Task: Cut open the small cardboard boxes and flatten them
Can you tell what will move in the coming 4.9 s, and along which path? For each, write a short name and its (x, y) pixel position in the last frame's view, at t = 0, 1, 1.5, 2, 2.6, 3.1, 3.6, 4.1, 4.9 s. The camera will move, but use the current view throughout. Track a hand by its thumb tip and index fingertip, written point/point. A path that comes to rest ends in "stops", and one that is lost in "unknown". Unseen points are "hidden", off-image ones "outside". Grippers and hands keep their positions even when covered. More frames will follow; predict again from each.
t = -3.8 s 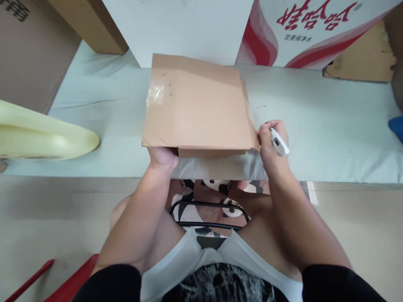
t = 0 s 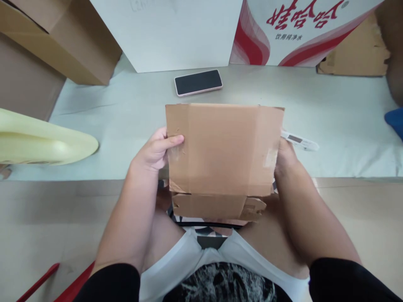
small brown cardboard box: (224, 155) (244, 86) outside (353, 64) stops
white utility knife: (298, 141) (342, 167) outside (305, 120) (201, 88) (212, 87) (217, 94) (195, 100) (26, 36)
smartphone in a pale case: (198, 82) (198, 82) (198, 82) (198, 82) (193, 85) (201, 91) (203, 91) (196, 89) (200, 88)
left hand: (185, 136)/(188, 132) (160, 118)/(165, 113) (174, 121)/(181, 123) (178, 128)/(186, 134) (190, 153)/(195, 157) (188, 155)/(192, 158) (191, 156)/(195, 159) (187, 152)/(192, 155) (151, 142)/(154, 148)
right hand: (256, 130)/(263, 133) (296, 135)/(302, 146) outside unknown

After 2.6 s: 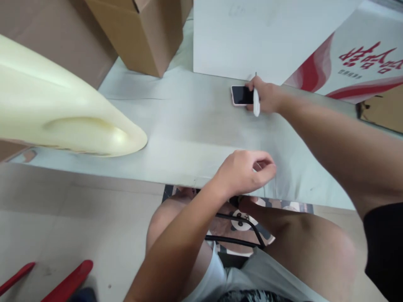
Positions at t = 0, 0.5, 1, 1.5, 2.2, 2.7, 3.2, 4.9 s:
white utility knife: (256, 99) (269, 101) (273, 109) (257, 110) (124, 8) (334, 153) outside (358, 185)
small brown cardboard box: (142, 34) (142, 34) (142, 34) (142, 34) (139, 24) (220, 88) (249, 158) (251, 137)
left hand: (272, 168)/(273, 173) (270, 170)/(271, 173) (271, 171)/(271, 174) (261, 165)/(261, 169) (235, 149)/(236, 156) (145, 132)/(148, 128) (223, 101)/(229, 127) (257, 125)/(278, 112)
right hand: (250, 110)/(248, 93) (260, 118)/(265, 93) (263, 121)/(269, 101) (250, 115)/(252, 100) (131, 14)/outside (269, 129)/(315, 124) (339, 208)/(379, 220) (325, 169)/(328, 160)

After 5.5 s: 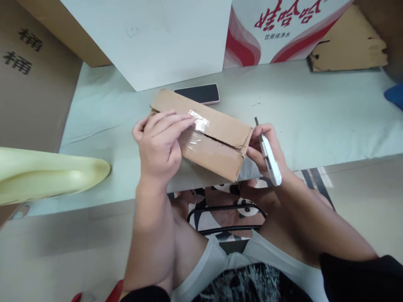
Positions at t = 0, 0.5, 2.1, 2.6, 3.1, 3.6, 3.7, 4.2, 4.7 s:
white utility knife: (269, 157) (269, 157) (290, 153) (270, 146) (307, 154) (337, 173) (326, 187) outside (324, 152)
small brown cardboard box: (203, 136) (205, 136) (209, 108) (210, 103) (231, 130) (262, 163) (260, 175) (266, 178) (270, 184)
left hand: (175, 134)/(196, 123) (178, 133)/(196, 128) (156, 115)/(181, 113) (161, 117)/(193, 121) (189, 128)/(202, 135) (224, 151)/(217, 165) (210, 142)/(209, 150) (228, 172)/(240, 148) (229, 172)/(240, 151)
right hand: (243, 150)/(253, 139) (244, 150)/(252, 139) (255, 152)/(279, 133) (247, 147)/(257, 129) (272, 157)/(283, 120) (284, 165)/(294, 148) (272, 169)/(283, 161) (363, 108)/(365, 134) (261, 137)/(249, 137)

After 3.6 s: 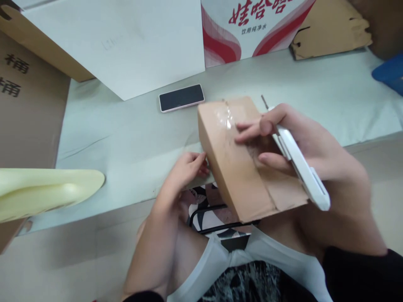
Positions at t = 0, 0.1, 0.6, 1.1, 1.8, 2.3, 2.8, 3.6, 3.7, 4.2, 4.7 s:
white utility knife: (299, 164) (293, 178) (345, 107) (291, 144) (287, 149) (285, 149) (287, 149) (302, 147) (303, 147) (309, 154) (315, 151)
small brown cardboard box: (242, 159) (241, 172) (244, 174) (249, 180) (246, 180) stops
left hand: (210, 150)/(206, 165) (194, 143)/(195, 151) (207, 172)/(217, 147) (209, 172)/(219, 150) stops
right hand: (253, 160)/(261, 142) (244, 166)/(254, 157) (303, 99)/(314, 123) (231, 135)/(223, 135) (232, 137)/(224, 138) (230, 140)/(223, 141) (230, 141)/(228, 143) (235, 141)/(235, 146) (236, 143)/(236, 147) (240, 145)/(239, 152) (244, 148)/(245, 158)

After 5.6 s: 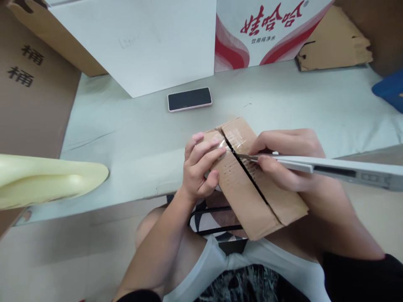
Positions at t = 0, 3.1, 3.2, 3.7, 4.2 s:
white utility knife: (331, 169) (311, 144) (304, 151) (299, 161) (291, 153)
small brown cardboard box: (253, 180) hidden hidden (200, 131) (211, 130)
right hand: (261, 156)/(260, 163) (307, 119)/(288, 121) (289, 124)/(275, 131) (268, 148)/(267, 139) (250, 152)/(285, 140)

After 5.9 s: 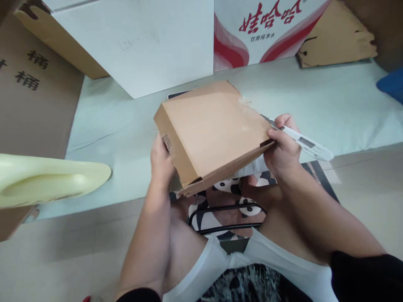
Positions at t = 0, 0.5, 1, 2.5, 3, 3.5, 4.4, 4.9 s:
white utility knife: (301, 140) (277, 142) (265, 139) outside outside outside (157, 51) (67, 51)
small brown cardboard box: (211, 134) (203, 143) (197, 137) (393, 46) (361, 27) (332, 10) hidden hidden
small brown cardboard box: (66, 46) (66, 46) (66, 46) (66, 46) (66, 46) (66, 46) (66, 68) (67, 80)
left hand: (184, 141)/(172, 133) (162, 142)/(165, 150) unknown
right hand: (268, 134)/(280, 131) (255, 128)/(262, 130) (243, 135)/(260, 126) outside unknown

